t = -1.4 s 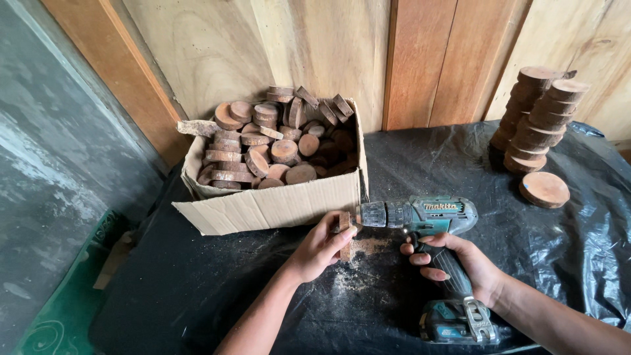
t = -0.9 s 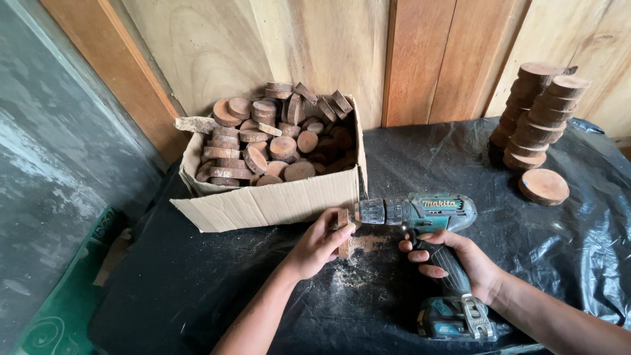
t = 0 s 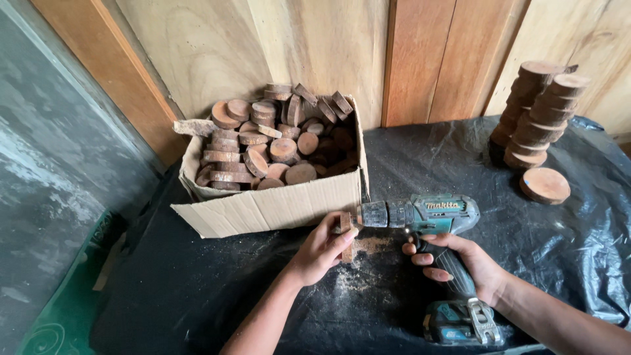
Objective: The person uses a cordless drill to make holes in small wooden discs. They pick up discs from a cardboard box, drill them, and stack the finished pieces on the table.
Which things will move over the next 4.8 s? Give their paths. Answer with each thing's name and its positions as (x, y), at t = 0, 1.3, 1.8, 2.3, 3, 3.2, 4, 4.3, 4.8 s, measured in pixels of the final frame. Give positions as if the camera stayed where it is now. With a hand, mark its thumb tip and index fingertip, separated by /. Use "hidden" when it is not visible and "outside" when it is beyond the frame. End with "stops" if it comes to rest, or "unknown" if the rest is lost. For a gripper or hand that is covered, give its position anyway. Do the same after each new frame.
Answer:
left hand: (353, 234)/(355, 230) (358, 242)/(355, 229) (358, 243)/(355, 229) (356, 244)/(356, 229) (357, 244)/(354, 231) (357, 243)/(354, 232) (359, 246)/(358, 231) stops

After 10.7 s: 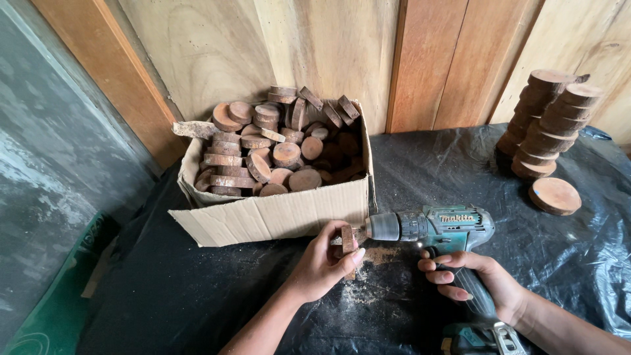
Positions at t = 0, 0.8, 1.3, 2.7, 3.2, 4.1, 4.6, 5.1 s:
teal Makita cordless drill: (451, 239) (449, 238) (441, 239) (437, 247) stops
large wooden disc with bark edge: (348, 250) (337, 249) (335, 282) (360, 266) (383, 247) (408, 248) (426, 236) (519, 163)
left hand: (362, 255)/(355, 243) (337, 246)/(352, 226) (342, 236)/(353, 233) (370, 296)/(359, 233) (395, 248)/(386, 231) (431, 275)/(394, 224) (410, 230)/(408, 218) (388, 226)/(383, 228)
right hand: (441, 261)/(436, 268) (438, 261)/(426, 266) (433, 262)/(417, 268) (422, 244)/(452, 240) (388, 260)/(392, 256) (406, 264)/(400, 253) (434, 220)/(392, 212) (487, 176)/(510, 143)

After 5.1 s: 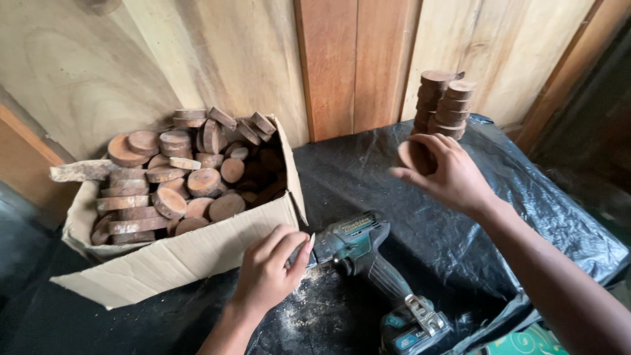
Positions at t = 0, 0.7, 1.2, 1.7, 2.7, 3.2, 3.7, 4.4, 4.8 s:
teal Makita cordless drill: (361, 252) (361, 252) (361, 252) (361, 252) (361, 252) (361, 252) (360, 246) (427, 210) (388, 220)
large wooden disc with bark edge: (417, 158) (457, 170) (463, 176) stops
small wooden disc: (232, 170) (232, 170) (232, 170) (232, 170) (234, 166) (234, 160) (222, 200) (281, 248) (281, 248)
left hand: (311, 242)/(307, 245) (312, 246)/(309, 245) (305, 246)/(298, 251) (177, 148)/(183, 155) (242, 177)/(224, 165) (238, 170)/(230, 161) (185, 164)/(249, 202) (276, 232)/(289, 249) (268, 235)/(296, 243)
right hand: (394, 174)/(409, 140) (432, 177)/(465, 171) (412, 176)/(417, 181) (366, 262)/(406, 269) (377, 272)/(412, 266) (369, 277)/(404, 274) (357, 264)/(357, 267) (433, 195)/(399, 213) (383, 231)/(363, 242)

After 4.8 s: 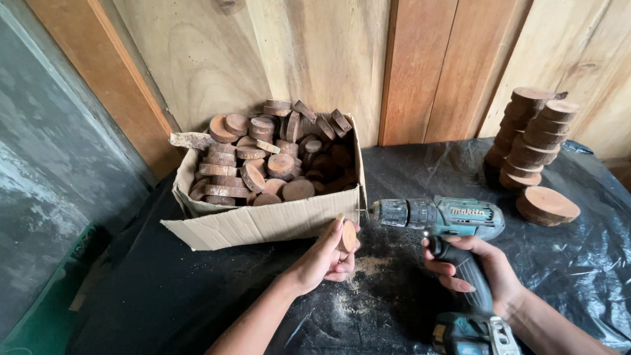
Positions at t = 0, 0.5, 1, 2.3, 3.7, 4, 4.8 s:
teal Makita cordless drill: (460, 231) (447, 240) stops
left hand: (339, 221)/(360, 235) (334, 223)/(358, 239) (336, 226)/(344, 253) (336, 227)/(351, 248) (342, 234)/(350, 249) stops
right hand: (451, 242)/(427, 249) (441, 254)/(419, 266) (438, 261)/(414, 262) (443, 264)/(422, 262) stops

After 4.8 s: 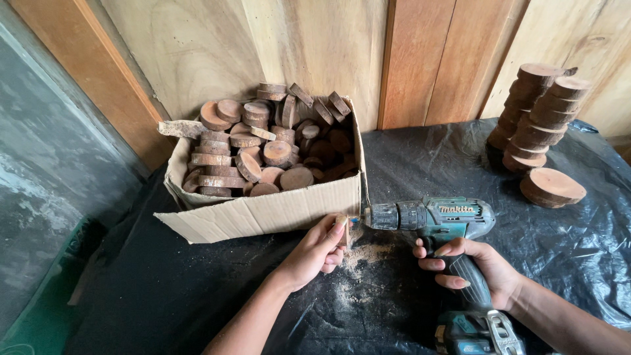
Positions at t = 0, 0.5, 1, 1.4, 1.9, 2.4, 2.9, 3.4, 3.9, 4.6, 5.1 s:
left hand: (343, 223)/(346, 236) (346, 225)/(344, 238) (347, 229)/(347, 236) (346, 229)/(351, 232) (349, 230)/(357, 227) (349, 240)/(355, 219) (352, 244)/(354, 224) (354, 243)/(356, 226) (354, 243)/(357, 228) stops
right hand: (443, 254)/(422, 249) (439, 242)/(425, 248) (438, 249)/(423, 252) (437, 241)/(425, 251) (441, 251)/(427, 249) (442, 253)/(428, 251) (443, 253)/(426, 251) (443, 256)/(423, 255) (443, 257)/(429, 249) (439, 252)/(433, 251) (442, 253)/(434, 252)

